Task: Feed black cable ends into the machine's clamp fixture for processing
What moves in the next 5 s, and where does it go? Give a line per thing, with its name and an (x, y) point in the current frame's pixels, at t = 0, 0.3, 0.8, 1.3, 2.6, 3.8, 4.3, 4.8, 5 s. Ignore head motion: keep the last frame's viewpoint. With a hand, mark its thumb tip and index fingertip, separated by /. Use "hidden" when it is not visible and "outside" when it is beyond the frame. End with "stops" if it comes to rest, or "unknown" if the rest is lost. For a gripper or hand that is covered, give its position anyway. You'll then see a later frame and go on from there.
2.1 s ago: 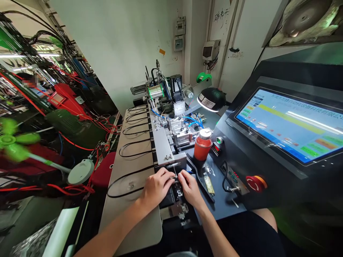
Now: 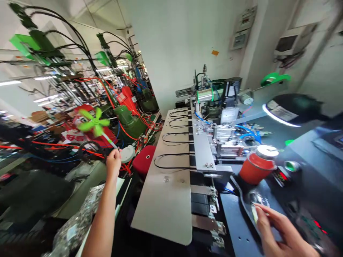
black cable: (94, 148) (145, 186) (145, 183) (143, 195) (143, 189) (144, 186) (147, 177) (150, 166) (152, 175)
left hand: (119, 150)/(126, 151) (209, 183)/(208, 188) (220, 200)/(218, 206) (218, 189)/(216, 198) (210, 188)/(217, 191) (171, 168)/(171, 173) unknown
right hand: (259, 215)/(259, 208) (236, 206)/(228, 206) (224, 202)/(224, 214) (231, 198)/(225, 203) (221, 186)/(221, 197) (277, 223)/(263, 214) (259, 209)/(247, 207) (244, 208)/(235, 206) (235, 207)/(228, 208)

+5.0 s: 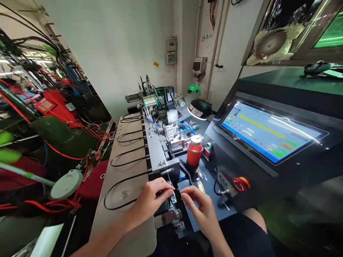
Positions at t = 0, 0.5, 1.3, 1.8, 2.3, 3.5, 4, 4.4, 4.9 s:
black cable: (105, 201) (110, 201) (106, 203) (106, 201) (102, 197) (103, 201) (108, 178) stops
black cable: hidden hidden hidden hidden hidden hidden hidden outside (93, 233)
left hand: (173, 190)/(176, 193) (174, 193)/(175, 200) (165, 184)/(167, 193) (167, 183)/(168, 191) (166, 187)/(171, 185) (155, 192)/(155, 195) unknown
right hand: (182, 194)/(179, 197) (179, 194)/(179, 202) (184, 186)/(183, 193) (176, 181)/(178, 190) (173, 179)/(176, 189) (199, 190)/(195, 190) unknown

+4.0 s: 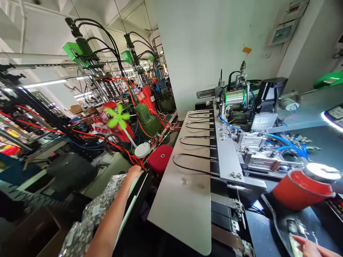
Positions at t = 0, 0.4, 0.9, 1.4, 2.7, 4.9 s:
black cable: hidden (119, 149) (167, 191) (169, 186) (163, 188) hidden

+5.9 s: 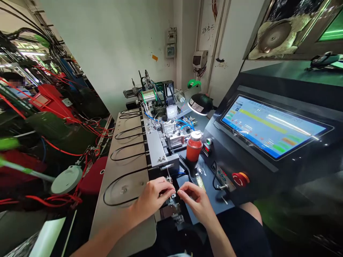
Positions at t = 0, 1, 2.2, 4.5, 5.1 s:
black cable: (103, 197) (104, 198) (101, 194) (107, 173) (107, 173)
black cable: hidden hidden hidden outside (95, 230)
left hand: (174, 190)/(175, 194) (165, 179)/(167, 187) (164, 182)/(171, 182) (44, 196)/(49, 200) (177, 188)/(177, 180)
right hand: (177, 190)/(179, 197) (183, 180)/(182, 188) (172, 175)/(175, 184) (197, 186)/(194, 186) (179, 190)/(176, 193)

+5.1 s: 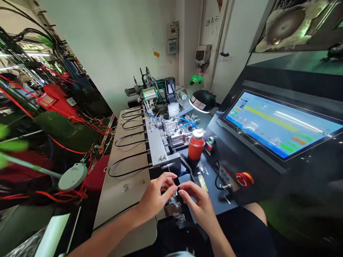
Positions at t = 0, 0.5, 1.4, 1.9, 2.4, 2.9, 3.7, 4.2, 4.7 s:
black cable: (96, 228) (95, 232) (96, 227) (96, 227) (97, 217) (99, 212) (104, 194) (98, 190) (90, 183)
left hand: (178, 187)/(179, 180) (176, 186)/(175, 195) (166, 178)/(168, 185) (167, 178)/(168, 184) (166, 183)/(171, 181) (164, 180)/(165, 182) (135, 177)/(135, 187) unknown
right hand: (181, 190)/(178, 192) (181, 187)/(179, 193) (185, 180)/(184, 188) (173, 174)/(176, 183) (174, 174)/(177, 183) (183, 180)/(177, 181) (199, 187)/(194, 185) (194, 184)/(189, 184) (189, 187)/(185, 190)

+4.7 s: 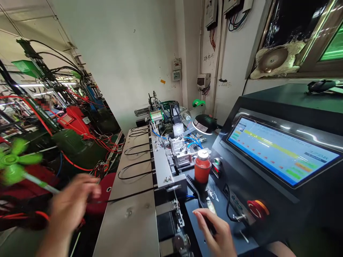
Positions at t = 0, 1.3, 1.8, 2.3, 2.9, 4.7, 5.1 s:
black cable: (99, 203) (113, 219) (113, 217) (112, 215) (108, 215) (118, 190) (118, 190)
black cable: hidden hidden hidden hidden hidden (104, 208) (106, 231)
left hand: (97, 181)/(114, 184) (171, 204)/(172, 214) (171, 203)/(172, 212) (172, 204)/(174, 207) (170, 207)/(175, 205) (139, 188)/(141, 194) (181, 216)/(183, 222)
right hand: (197, 215)/(193, 218) (193, 207)/(191, 214) (191, 205)/(190, 213) (179, 198)/(183, 209) (186, 196)/(186, 208) (204, 211)/(208, 230) (190, 216)/(189, 225)

